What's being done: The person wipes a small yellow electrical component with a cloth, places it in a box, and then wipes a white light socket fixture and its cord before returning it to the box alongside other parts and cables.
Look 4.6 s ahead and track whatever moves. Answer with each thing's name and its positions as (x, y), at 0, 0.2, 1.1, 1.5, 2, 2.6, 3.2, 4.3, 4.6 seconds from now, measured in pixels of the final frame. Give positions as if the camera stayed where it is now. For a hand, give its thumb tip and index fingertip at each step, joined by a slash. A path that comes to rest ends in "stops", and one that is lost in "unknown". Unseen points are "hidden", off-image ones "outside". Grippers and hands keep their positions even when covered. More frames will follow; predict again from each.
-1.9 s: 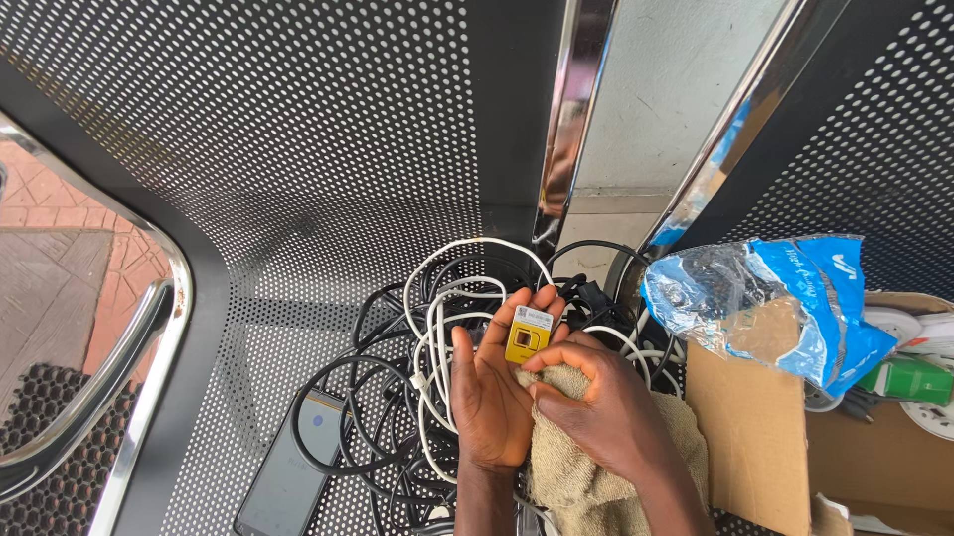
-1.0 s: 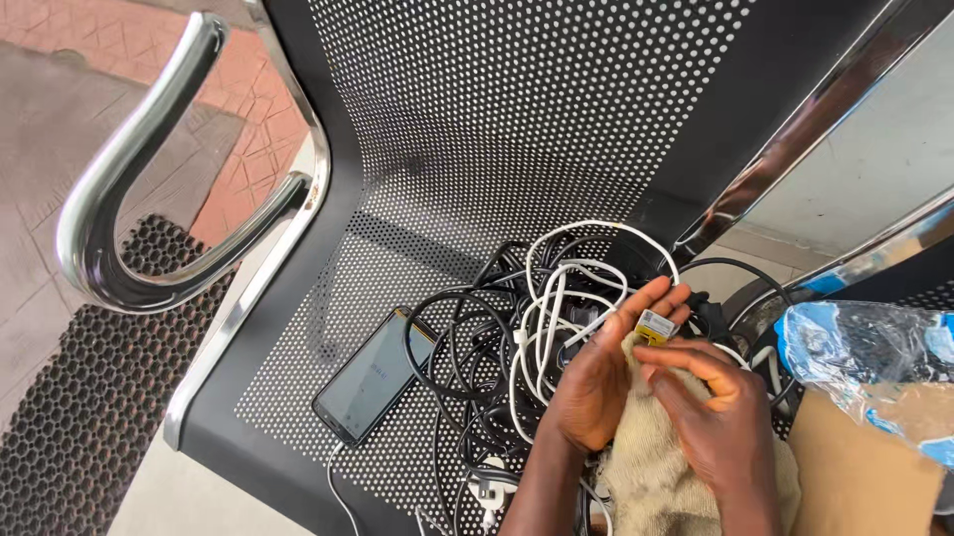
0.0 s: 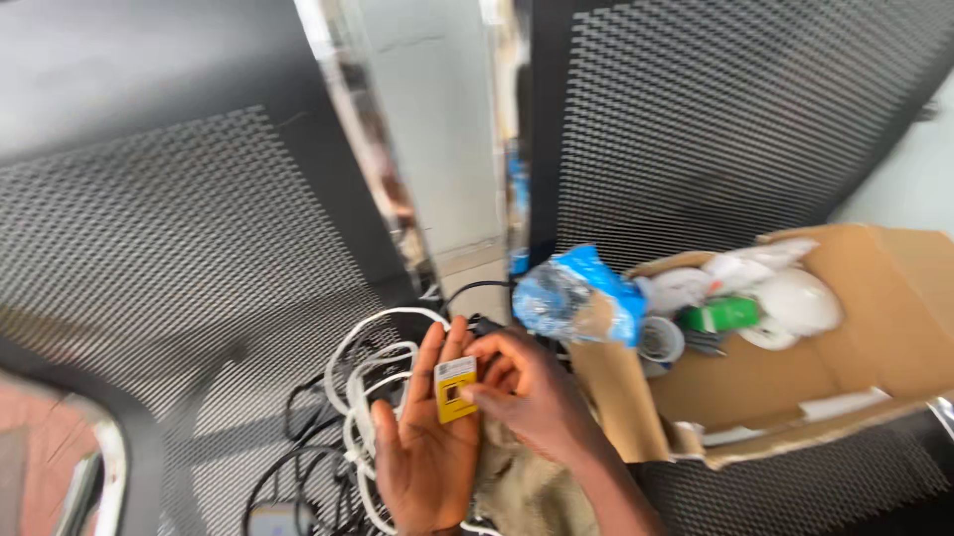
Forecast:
small yellow SIM card holder: (456, 389) (523, 384) (678, 322) (642, 331) (642, 353) hidden hidden (674, 393) (674, 393)
blue and clear plastic bag: (578, 298) (578, 298) (578, 298) (578, 298) (578, 298) (578, 298) (578, 298) (521, 318) (497, 337)
left hand: (368, 402)/(441, 328) (452, 404)/(486, 326) (652, 431)/(661, 417) (644, 430)/(651, 419) (647, 433)/(653, 420) (650, 433)/(656, 417) (523, 396)/(527, 380) (474, 401)/(477, 333) (445, 392)/(447, 328)
right hand: (463, 394)/(465, 359) (551, 379)/(548, 369) (701, 327)/(695, 312) (665, 331)/(660, 320) (661, 361)/(669, 360) (649, 395)/(658, 393) (607, 353)/(619, 368) (597, 338)/(599, 327) (565, 361)/(568, 338)

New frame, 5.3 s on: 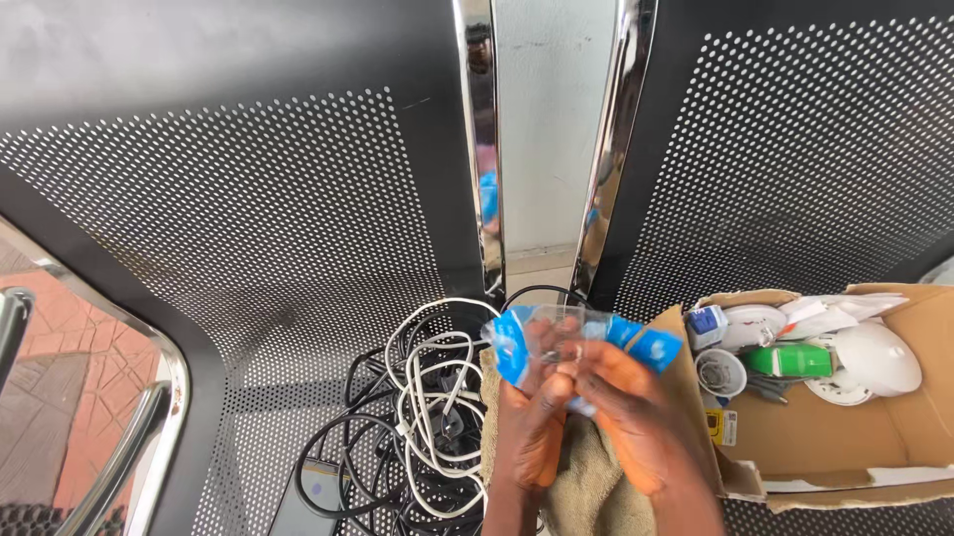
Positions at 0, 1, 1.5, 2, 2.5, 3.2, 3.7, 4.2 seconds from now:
blue and clear plastic bag: (574, 345) (617, 347) (589, 357) (591, 358) (602, 362) (593, 357) (591, 354) (601, 371)
left hand: (561, 381)/(546, 322) (595, 381)/(614, 353) (510, 343)/(514, 325) (509, 345)/(504, 315) (518, 351)/(522, 346) (500, 351)/(497, 348) (504, 342)/(519, 338) (525, 354)/(525, 339)
right hand: (585, 378)/(573, 359) (607, 336)/(592, 290) (581, 365)/(548, 315) (605, 354)/(563, 329) (617, 349)/(574, 326) (604, 342)/(564, 318) (589, 351)/(562, 318) (660, 325)/(679, 315)

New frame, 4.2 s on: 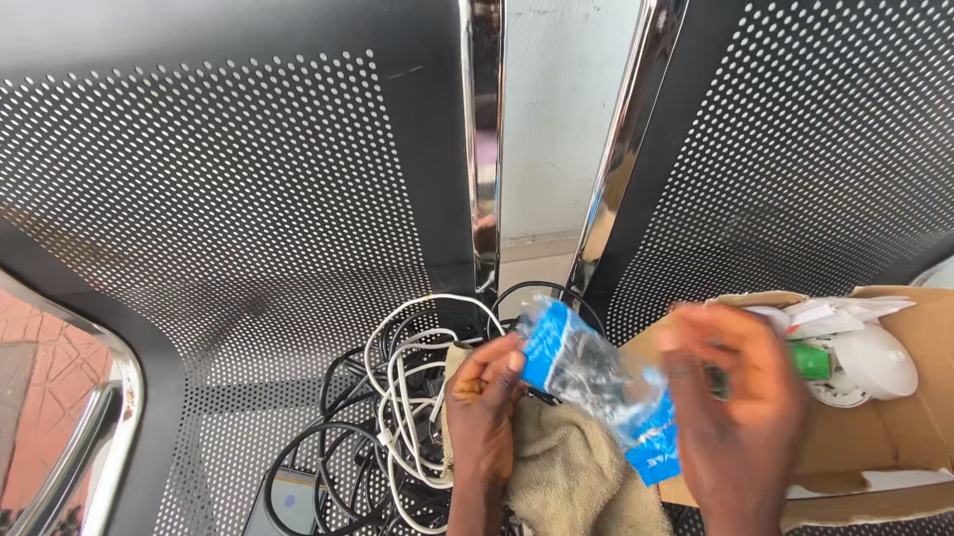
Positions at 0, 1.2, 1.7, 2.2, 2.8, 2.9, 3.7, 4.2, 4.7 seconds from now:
blue and clear plastic bag: (596, 380) (602, 404) (600, 404) (607, 403) (603, 400) (601, 403) (591, 402) (545, 379) (524, 368)
left hand: (516, 359)/(516, 342) (525, 357)/(531, 347) (515, 358)/(521, 350) (537, 373)/(539, 359) (527, 370)/(544, 363) (543, 372)/(554, 371) (526, 358)/(532, 355) (449, 354)/(470, 342) (441, 362)/(463, 340)
right hand: (667, 337)/(685, 325) (591, 347)/(596, 344) (590, 348)/(600, 343) (623, 320)/(619, 320) (587, 338)/(588, 339) (582, 342)/(582, 343) (571, 340)/(570, 330) (782, 358)/(736, 360) (785, 369)/(776, 343)

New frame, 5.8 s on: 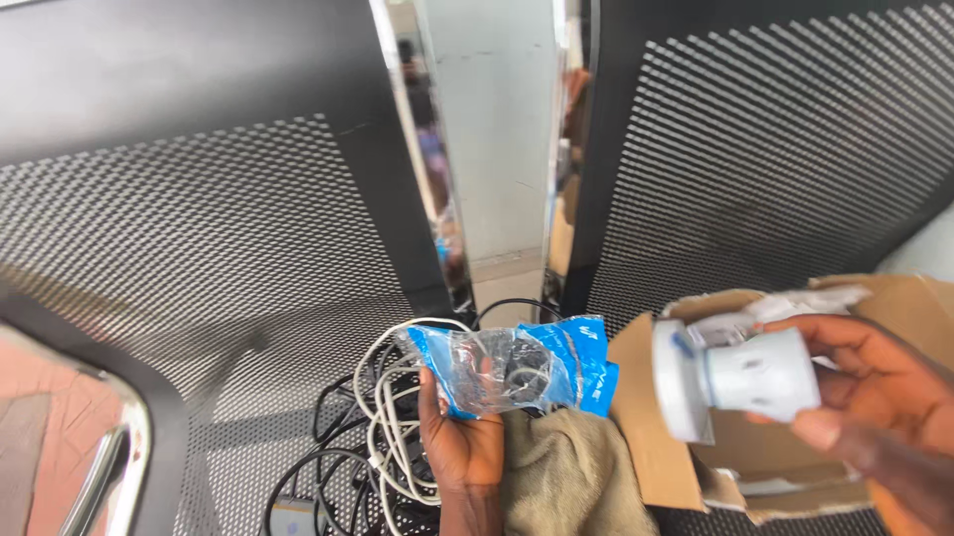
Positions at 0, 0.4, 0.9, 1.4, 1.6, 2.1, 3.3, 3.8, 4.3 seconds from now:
blue and clear plastic bag: (510, 368) (483, 355) (487, 353) (486, 351) (484, 352) (477, 361) (436, 353) (436, 346) (443, 345)
white light socket: (730, 378) (562, 355) (566, 323) (520, 360) (509, 361) (501, 367) (465, 356) (446, 356) (447, 354)
left hand: (424, 373)/(443, 354) (418, 374)/(434, 352) (421, 373)/(438, 349) (413, 372)/(439, 350) (413, 370)/(437, 349) (412, 372)/(438, 347) (442, 377)/(447, 344) (466, 368)/(479, 345) (496, 362)/(508, 353)
right hand: (809, 420)/(785, 329) (583, 415)/(592, 334) (579, 388)/(591, 319) (547, 406)/(540, 332) (547, 409)/(535, 331) (546, 404)/(533, 331) (506, 385)/(506, 328) (482, 398)/(490, 332) (501, 392)/(491, 333)

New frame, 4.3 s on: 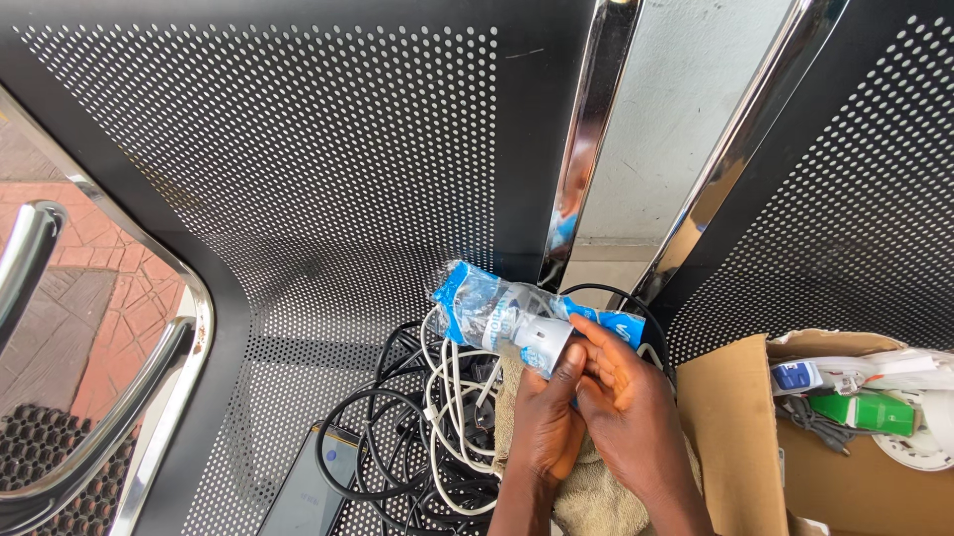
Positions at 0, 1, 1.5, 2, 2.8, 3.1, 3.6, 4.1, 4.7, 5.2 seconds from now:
blue and clear plastic bag: (522, 319) (539, 337) (549, 324) (561, 328) (558, 333) (568, 331) (582, 334) (573, 348) (585, 339) (622, 341)
white light socket: (528, 329) (554, 336) (556, 325) (560, 330) (540, 332) (543, 331) (562, 339) (555, 351) (567, 339) (589, 343)
left hand: (578, 350)/(589, 343) (631, 400)/(635, 383) (522, 344)/(533, 307) (535, 355)/(544, 301) (565, 352)/(550, 320) (570, 353)/(580, 343) (477, 362)/(525, 299) (472, 378)/(553, 304) (533, 363)/(510, 293) (552, 344)/(524, 304)
right hand: (576, 383)/(575, 318) (578, 350)/(584, 347) (594, 355)/(602, 335) (598, 354)/(596, 344) (584, 355)/(583, 354) (590, 352)/(588, 348) (606, 355)/(603, 322) (601, 350)/(596, 335) (621, 356)/(619, 332) (627, 367)/(640, 324)

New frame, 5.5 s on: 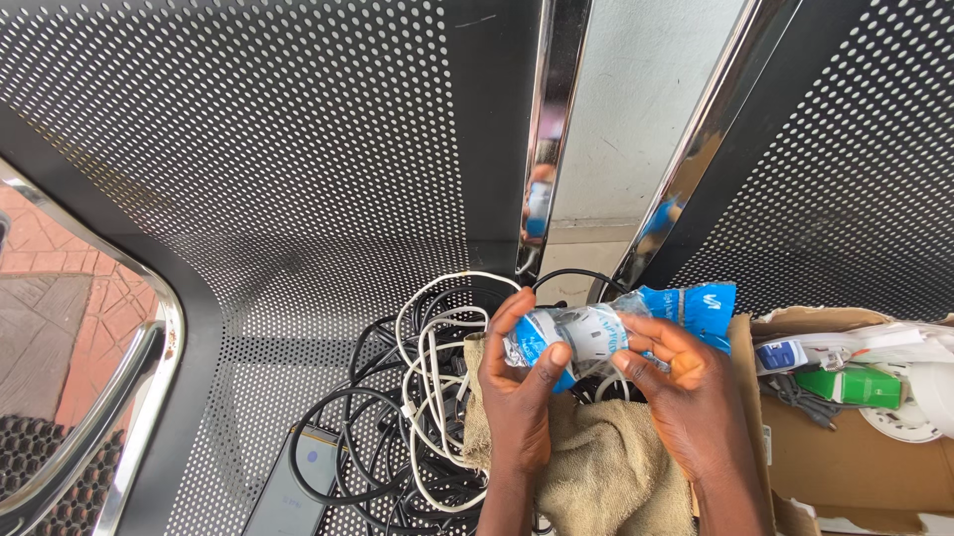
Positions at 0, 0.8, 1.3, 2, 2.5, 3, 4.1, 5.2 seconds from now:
blue and clear plastic bag: (611, 332) (631, 333) (594, 334) (620, 351) (620, 354) (615, 350) (613, 354) (602, 357)
white light socket: (574, 338) (598, 342) (575, 328) (614, 347) (614, 351) (606, 351) (607, 351) (596, 358)
left hand: (565, 346)/(533, 301) (515, 340)/(536, 294) (609, 371)/(542, 291) (649, 413)/(593, 303) (612, 362)/(599, 314) (592, 354)/(593, 327) (594, 353)/(597, 340) (581, 354)/(561, 326)
right hand: (618, 358)/(621, 321) (642, 335)/(640, 313) (640, 344)/(646, 317) (633, 343)/(625, 327) (637, 352)/(629, 336) (627, 347)/(615, 334) (624, 348)/(622, 334) (604, 352)/(611, 312)

